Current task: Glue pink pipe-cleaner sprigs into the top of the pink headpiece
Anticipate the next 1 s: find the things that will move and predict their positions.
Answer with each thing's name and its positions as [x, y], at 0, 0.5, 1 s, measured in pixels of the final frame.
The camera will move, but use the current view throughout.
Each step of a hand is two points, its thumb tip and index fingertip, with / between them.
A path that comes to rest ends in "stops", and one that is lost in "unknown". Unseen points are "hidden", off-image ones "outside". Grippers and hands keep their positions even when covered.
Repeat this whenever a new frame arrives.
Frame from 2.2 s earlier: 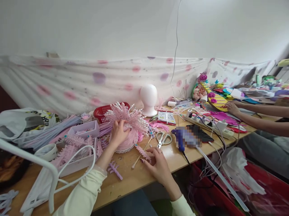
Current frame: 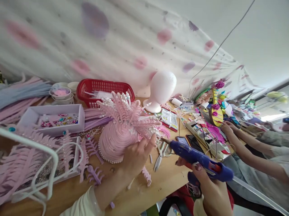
blue hot glue gun: [200, 161] [159, 130] [158, 131]
left hand: [143, 145]/[152, 137] [149, 144]/[153, 139] [149, 145]/[152, 140]
right hand: [187, 157]/[181, 162] [144, 130]/[146, 136] [141, 130]/[148, 137]

